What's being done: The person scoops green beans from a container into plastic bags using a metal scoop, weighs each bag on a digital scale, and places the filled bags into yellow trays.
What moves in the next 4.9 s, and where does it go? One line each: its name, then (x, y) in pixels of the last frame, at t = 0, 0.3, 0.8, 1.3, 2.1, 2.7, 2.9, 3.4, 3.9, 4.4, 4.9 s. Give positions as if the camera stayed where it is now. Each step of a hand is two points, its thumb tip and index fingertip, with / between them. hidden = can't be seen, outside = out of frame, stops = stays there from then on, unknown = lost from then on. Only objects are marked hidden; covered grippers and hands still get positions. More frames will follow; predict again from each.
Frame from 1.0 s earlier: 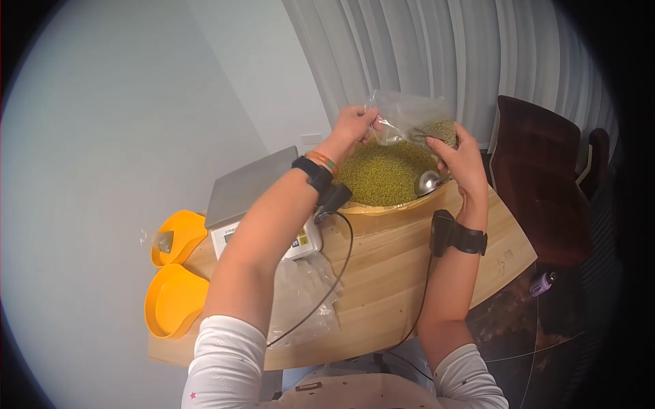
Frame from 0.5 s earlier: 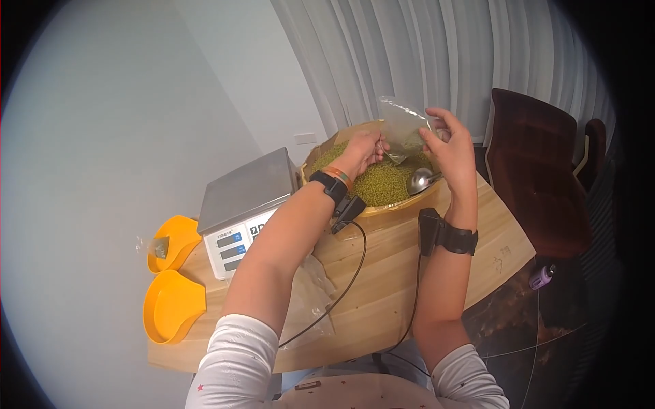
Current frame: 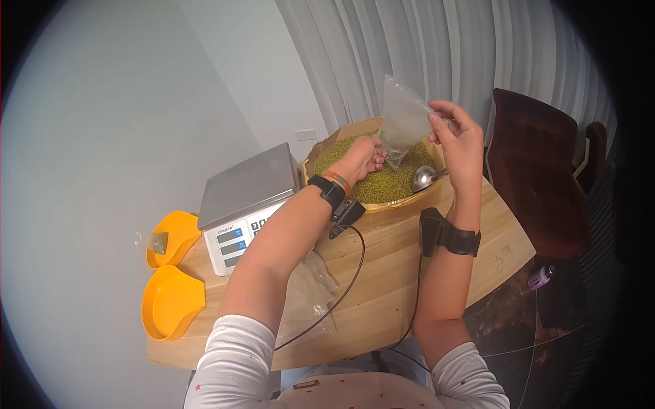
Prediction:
clear plastic zip bag: (404, 121) (406, 121) (409, 120) (412, 120) (307, 152) (266, 282) (270, 282) (285, 285) stops
left hand: (376, 137)/(379, 144) (374, 140)/(376, 146) (373, 140)/(379, 147) (375, 141)/(381, 146) (251, 166)/(264, 162) (239, 302)/(251, 300) (240, 302)/(252, 300) (207, 272)/(218, 270) (144, 238)/(142, 232) (152, 235)/(148, 240) (139, 213)/(145, 219)
right hand: (430, 116)/(429, 106) (438, 113)/(434, 102) (441, 114)/(438, 103) (447, 123)/(440, 106) (362, 164)/(346, 152) (267, 309)/(255, 293) (260, 321)/(236, 298) (282, 336)/(254, 302) stops

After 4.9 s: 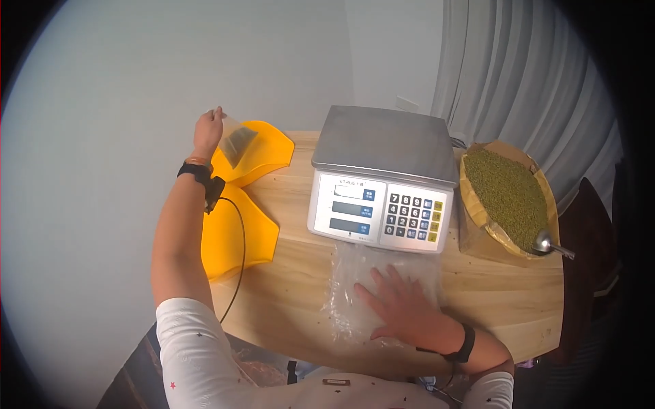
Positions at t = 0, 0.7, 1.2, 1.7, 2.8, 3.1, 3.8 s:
clear plastic zip bag: (235, 140) (477, 149) (556, 184) (536, 173) (569, 202) (579, 214) (526, 224)
left hand: (219, 107)/(222, 116) (483, 59)/(473, 85) (537, 129)/(533, 145) (504, 150)/(505, 161) (536, 181)/(533, 194) (550, 199)/(546, 199) (497, 202)/(502, 184)
right hand: (373, 337)/(358, 287) (471, 229)/(469, 184) (557, 197)/(558, 185) (549, 195)/(559, 179) (598, 220)/(600, 208) (599, 237)/(606, 218) (561, 246)/(575, 206)

